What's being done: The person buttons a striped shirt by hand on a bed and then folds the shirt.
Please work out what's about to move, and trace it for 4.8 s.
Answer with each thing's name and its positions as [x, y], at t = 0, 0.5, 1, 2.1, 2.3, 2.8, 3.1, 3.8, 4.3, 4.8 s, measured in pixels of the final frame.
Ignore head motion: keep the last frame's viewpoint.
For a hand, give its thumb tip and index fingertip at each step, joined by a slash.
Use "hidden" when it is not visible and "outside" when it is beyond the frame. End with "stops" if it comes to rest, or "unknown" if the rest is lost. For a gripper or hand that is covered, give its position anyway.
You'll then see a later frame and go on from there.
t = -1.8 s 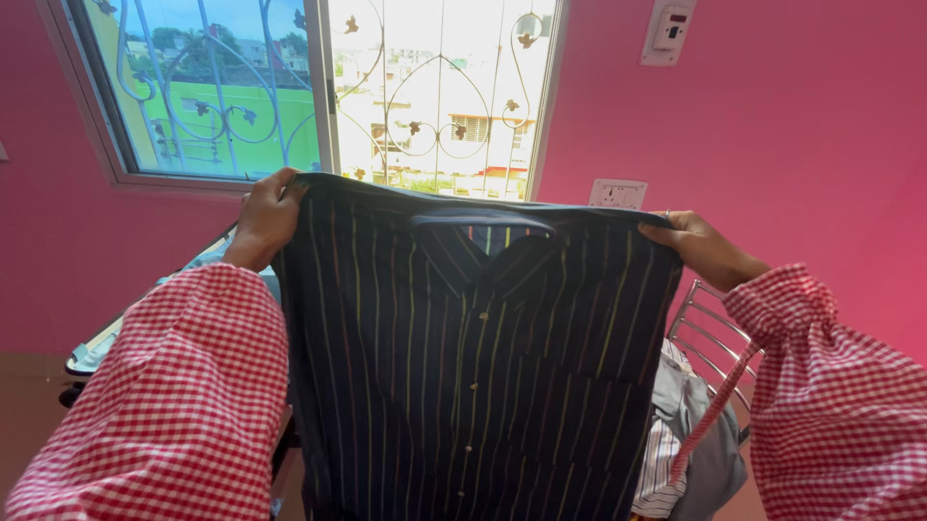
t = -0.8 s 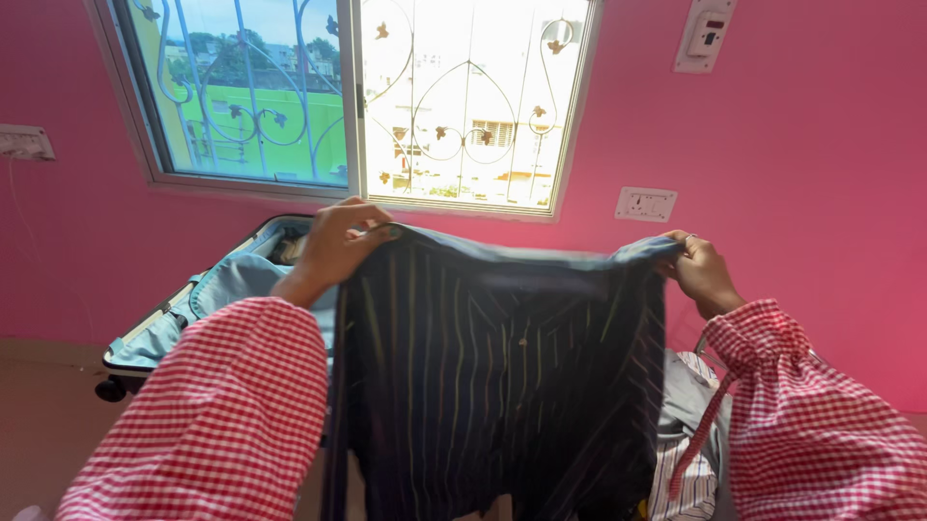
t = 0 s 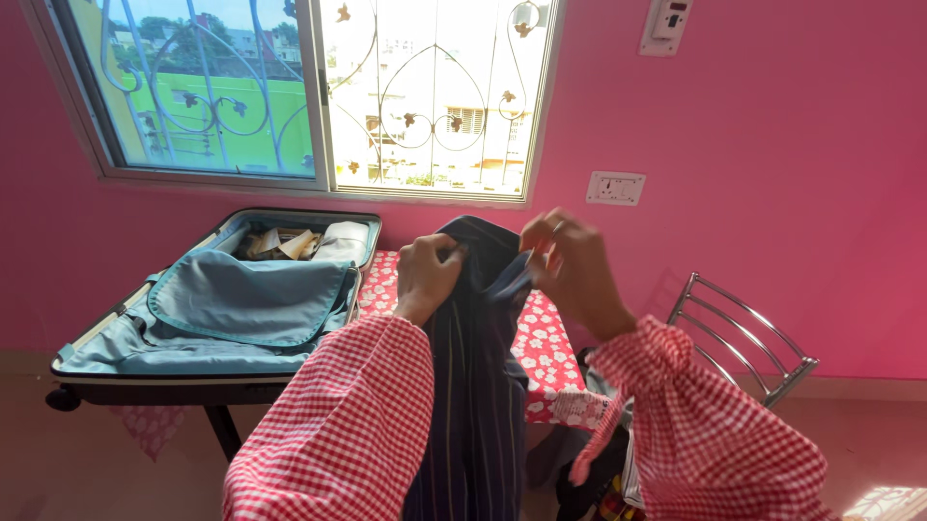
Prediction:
navy striped shirt: [475, 379] [466, 375] [490, 323] [483, 268] [480, 249] [476, 239] [470, 266] [468, 297] [466, 304] [467, 315]
left hand: [466, 245]/[456, 242] [485, 233]/[490, 220] [343, 183]/[337, 160] [380, 169]/[364, 163] [385, 157]/[371, 154] [401, 177]/[390, 176] [405, 215]/[396, 217] [469, 292]/[461, 279] stops
right hand: [542, 247]/[529, 238] [494, 295]/[495, 296] [601, 216]/[617, 213] [600, 178]/[614, 176] [586, 177]/[598, 176] [573, 191]/[576, 188] [559, 236]/[556, 230] [469, 292]/[469, 276] [466, 295]/[477, 275] [468, 303]/[487, 282]

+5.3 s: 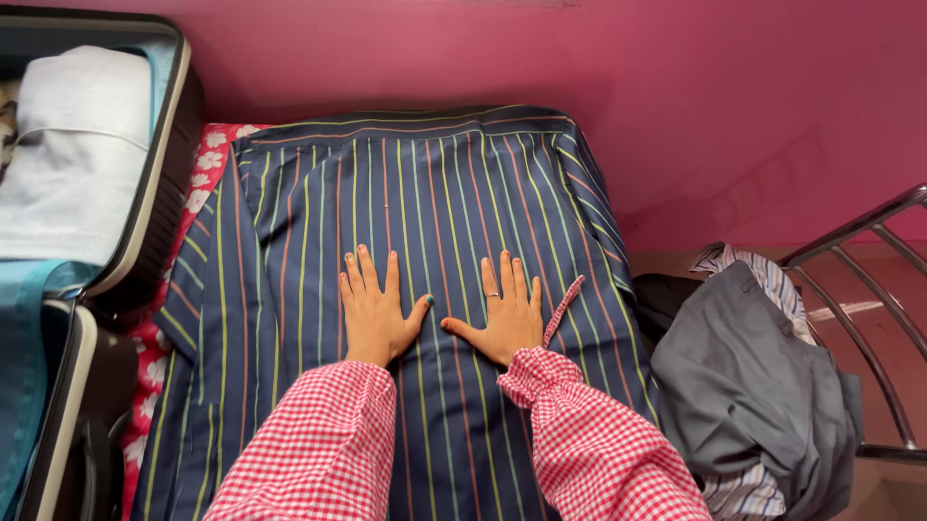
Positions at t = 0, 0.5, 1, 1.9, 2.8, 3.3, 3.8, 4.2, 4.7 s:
navy striped shirt: [420, 326] [407, 355] [401, 362] [413, 293] [458, 251] [454, 242] [477, 265] [482, 294] [482, 309]
left hand: [426, 294]/[389, 250] [410, 357]/[377, 313] [374, 368]/[349, 330] [354, 296]/[360, 276] [395, 324]/[404, 277] [470, 283]/[454, 257] [438, 286]/[428, 255] [430, 318]/[413, 273] [418, 337]/[387, 295]
right hand: [444, 325]/[489, 257] [450, 379]/[502, 310] [450, 361]/[490, 312] [401, 229]/[388, 203] [450, 202]/[461, 172] [477, 146]/[478, 136] [477, 265]/[477, 237] [456, 341]/[462, 277] [480, 316]/[459, 300]

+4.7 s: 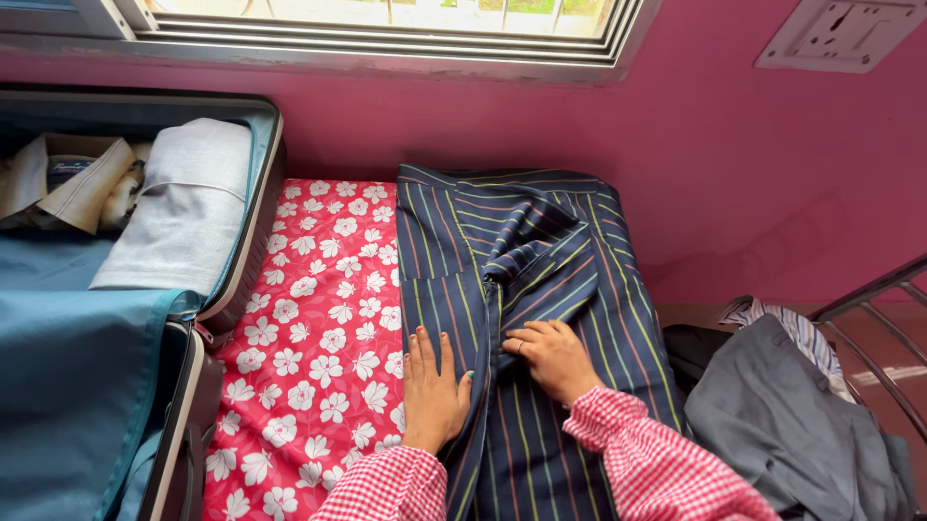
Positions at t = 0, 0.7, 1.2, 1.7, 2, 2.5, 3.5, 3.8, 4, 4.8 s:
navy striped shirt: [529, 347] [539, 382] [546, 439] [561, 464] [568, 458] [561, 447] [561, 441] [562, 445] stops
left hand: [468, 372]/[440, 332] [488, 452]/[445, 400] outside/[437, 501] outside outside outside outside outside outside outside
right hand: [527, 354]/[507, 338] [608, 347]/[584, 333] [500, 496]/[509, 439] outside/[516, 502] outside/[590, 500] outside/[618, 503] outside outside outside [483, 520]/[476, 471]

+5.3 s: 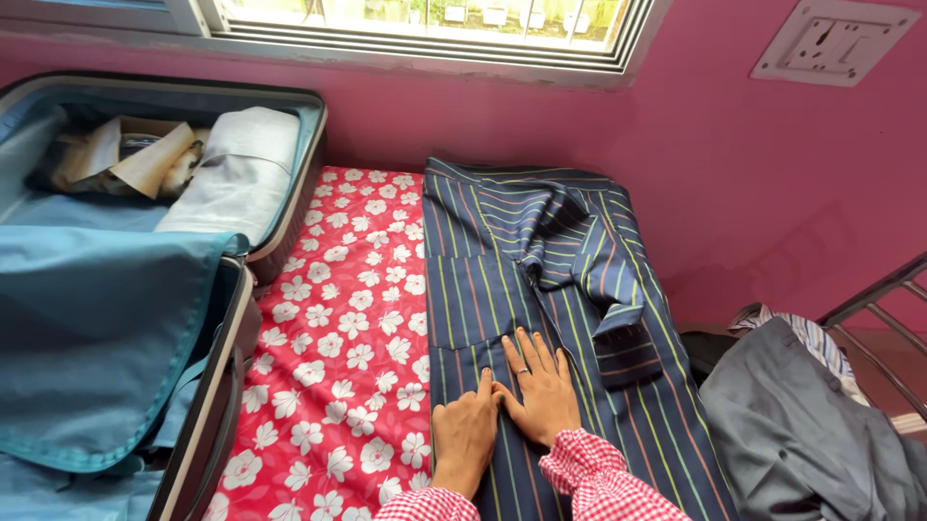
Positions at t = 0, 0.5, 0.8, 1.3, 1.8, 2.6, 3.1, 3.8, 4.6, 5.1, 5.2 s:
navy striped shirt: [550, 347] [551, 327] [548, 319] [543, 310] [536, 311] [552, 352] [563, 394] [559, 376] [537, 289] [544, 265] [544, 265]
left hand: [496, 397]/[485, 376] [494, 363]/[485, 330] [497, 346]/[484, 321] [506, 348]/[487, 314] [506, 349]/[488, 312] [472, 408]/[465, 404] [501, 480]/[497, 445] [474, 444]/[447, 386] [423, 335]/[421, 333] [468, 233]/[447, 212] [481, 215]/[452, 212]
right hand: [498, 387]/[507, 338] [498, 369]/[518, 308] [496, 360]/[517, 301] [512, 344]/[520, 312] [637, 304]/[631, 275] [513, 425]/[502, 373] [545, 500]/[561, 427] [562, 442]/[557, 418] [552, 318]/[541, 299] [541, 300]/[524, 267] [545, 299]/[525, 269]

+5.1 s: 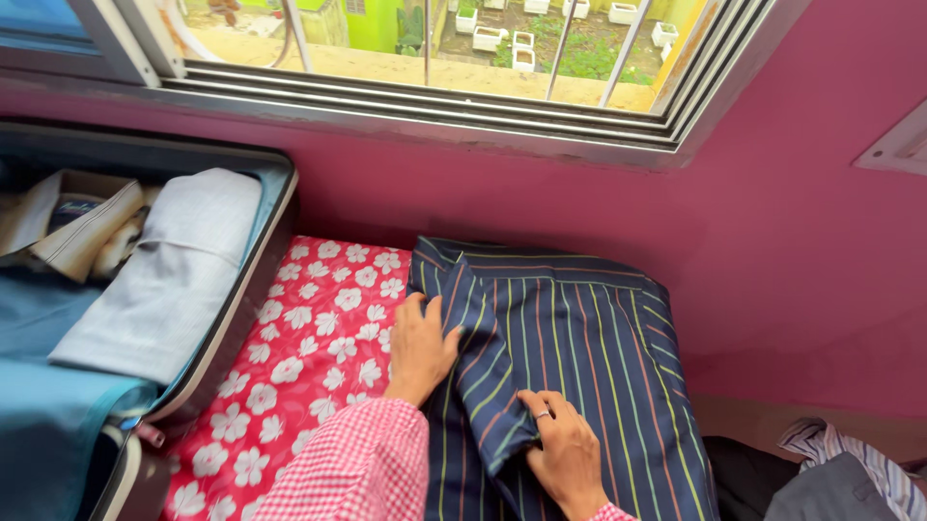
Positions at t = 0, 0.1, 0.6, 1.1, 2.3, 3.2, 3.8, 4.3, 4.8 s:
navy striped shirt: [553, 391] [553, 385] [560, 380] [551, 383] [544, 489] outside outside outside [524, 487]
left hand: [459, 328]/[436, 297] [479, 301]/[444, 290] [484, 280]/[479, 280] [478, 309]/[461, 304] [387, 475]/[387, 473] outside outside outside outside/[562, 514]
right hand: [544, 441]/[525, 393] [550, 438]/[527, 394] [586, 420]/[573, 411] [600, 426]/[600, 417] [542, 520]/[532, 512] outside outside outside outside

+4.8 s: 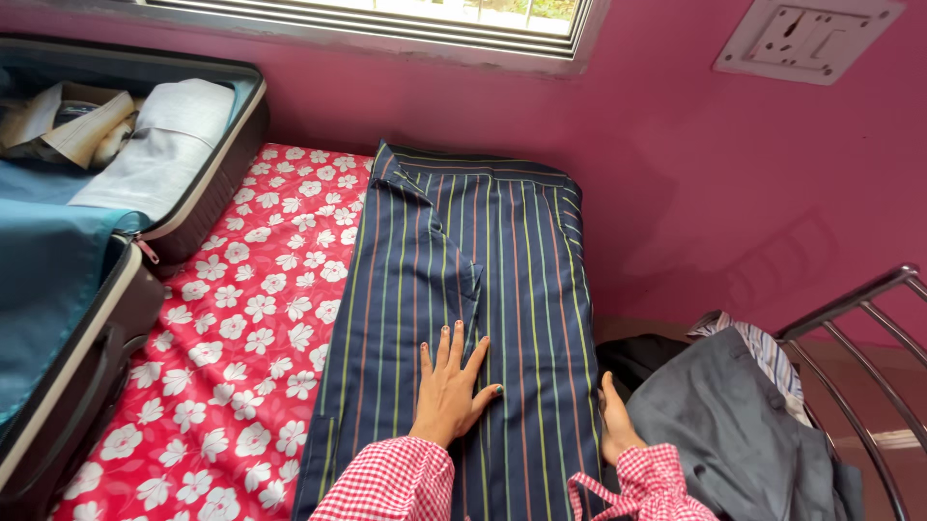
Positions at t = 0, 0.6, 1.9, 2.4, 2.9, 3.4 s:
navy striped shirt: [463, 340] [469, 341] [457, 346] [456, 366] [453, 389] [438, 377]
left hand: [500, 386]/[484, 335] [501, 374]/[489, 329] [474, 362]/[472, 326] [497, 386]/[494, 362] [449, 384]/[454, 337] [432, 392]/[428, 345]
right hand: [607, 374]/[574, 383] [608, 326]/[598, 317] [546, 477]/[557, 438] outside outside outside

